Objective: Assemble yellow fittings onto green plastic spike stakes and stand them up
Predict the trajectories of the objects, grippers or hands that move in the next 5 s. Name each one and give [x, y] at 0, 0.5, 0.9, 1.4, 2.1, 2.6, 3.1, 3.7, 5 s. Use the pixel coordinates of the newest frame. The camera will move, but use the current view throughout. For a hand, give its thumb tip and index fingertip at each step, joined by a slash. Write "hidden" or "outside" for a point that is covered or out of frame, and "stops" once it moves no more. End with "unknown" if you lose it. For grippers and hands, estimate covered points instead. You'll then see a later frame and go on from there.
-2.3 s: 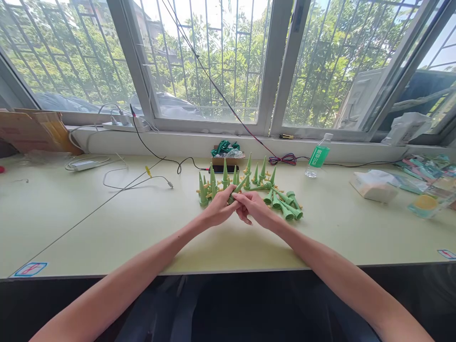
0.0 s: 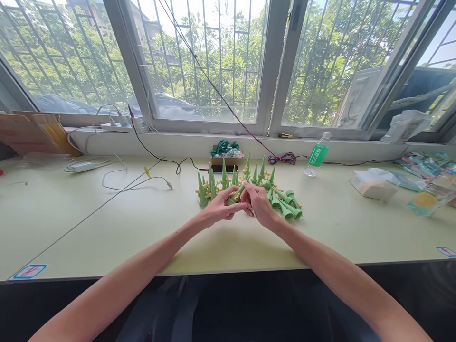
green plastic spike stake with wide base: [236, 196] [236, 196] [237, 196] [236, 201] [240, 207] [238, 206] [236, 200] stops
left hand: [248, 206]/[246, 195] [248, 203]/[248, 193] [248, 202]/[247, 195] [250, 210]/[242, 204] [248, 206]/[245, 208] [245, 208]/[241, 211] [242, 206]/[237, 211] [244, 206]/[236, 208] [238, 205]/[234, 206]
right hand: [244, 182]/[244, 202] [244, 182]/[246, 201] [246, 181]/[248, 197] [242, 183]/[247, 199] [241, 188]/[250, 200] [238, 190]/[247, 204] [245, 193]/[245, 195] [242, 196]/[245, 205] [242, 198]/[243, 206]

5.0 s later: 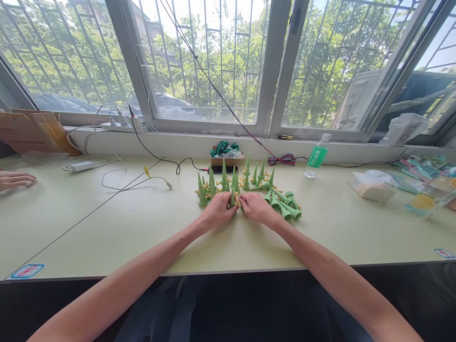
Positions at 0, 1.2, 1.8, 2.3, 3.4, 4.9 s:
left hand: [237, 206]/[234, 207] [238, 200]/[234, 197] [238, 196]/[235, 193] [238, 197]/[236, 194] [238, 202]/[238, 196] [238, 203]/[237, 197]
right hand: [241, 199]/[242, 207] [241, 195]/[244, 204] [242, 194]/[241, 201] [240, 195]/[238, 199] [239, 193]/[235, 198] [238, 196]/[235, 199]

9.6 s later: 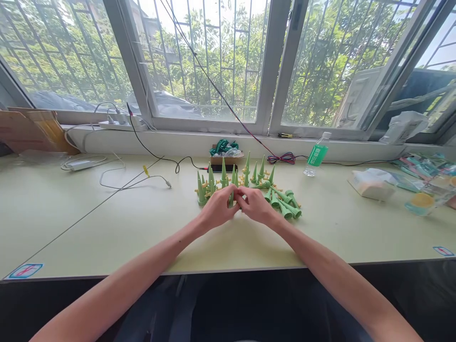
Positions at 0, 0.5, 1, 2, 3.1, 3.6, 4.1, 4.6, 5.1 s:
left hand: [236, 204]/[237, 199] [236, 203]/[237, 199] [237, 203]/[238, 200] [237, 204]/[238, 200] [237, 204]/[236, 201] [238, 203]/[236, 200] [240, 198]/[236, 193] [239, 189]/[235, 190] [233, 184]/[229, 193]
right hand: [238, 197]/[237, 201] [239, 197]/[237, 202] [238, 197]/[237, 202] [239, 197]/[238, 203] [239, 197]/[238, 204] [238, 197]/[237, 203] [236, 193]/[235, 197] [236, 193]/[236, 190] [239, 187]/[238, 184]

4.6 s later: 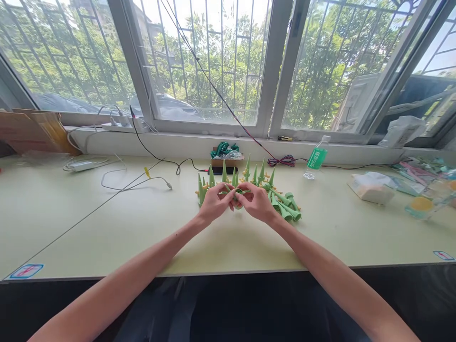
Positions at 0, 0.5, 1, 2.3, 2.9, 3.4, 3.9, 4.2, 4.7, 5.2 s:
slender green plastic spike: [240, 192] [243, 188] [241, 198] [248, 199] [248, 195] hidden hidden hidden hidden hidden
left hand: [239, 191]/[235, 192] [233, 186]/[229, 195] [235, 189]/[229, 199] [236, 204]/[231, 201] [234, 200]/[230, 204] [230, 186]/[225, 196] [231, 189]/[229, 196] stops
right hand: [237, 195]/[236, 192] [239, 189]/[238, 186] [242, 184]/[240, 185] [246, 184]/[245, 186] [243, 196]/[245, 194] [241, 199]/[238, 197] [240, 202]/[237, 204] [242, 196]/[238, 198] [242, 192]/[238, 194] [238, 194]/[236, 197]

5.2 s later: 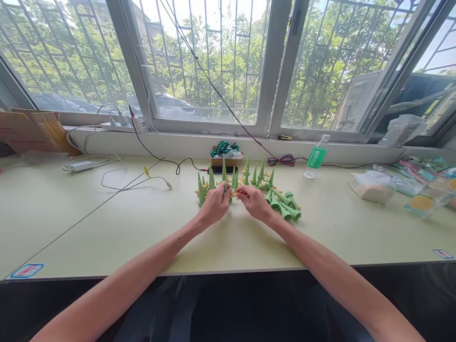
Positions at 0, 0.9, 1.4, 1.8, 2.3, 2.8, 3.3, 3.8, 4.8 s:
right hand: [238, 194]/[236, 196] [237, 195]/[237, 200] [235, 194]/[238, 199] [235, 196]/[239, 203] [235, 199]/[237, 200] [234, 198]/[238, 203] [236, 198]/[241, 207] [236, 200]/[238, 204] [236, 203]/[238, 204]

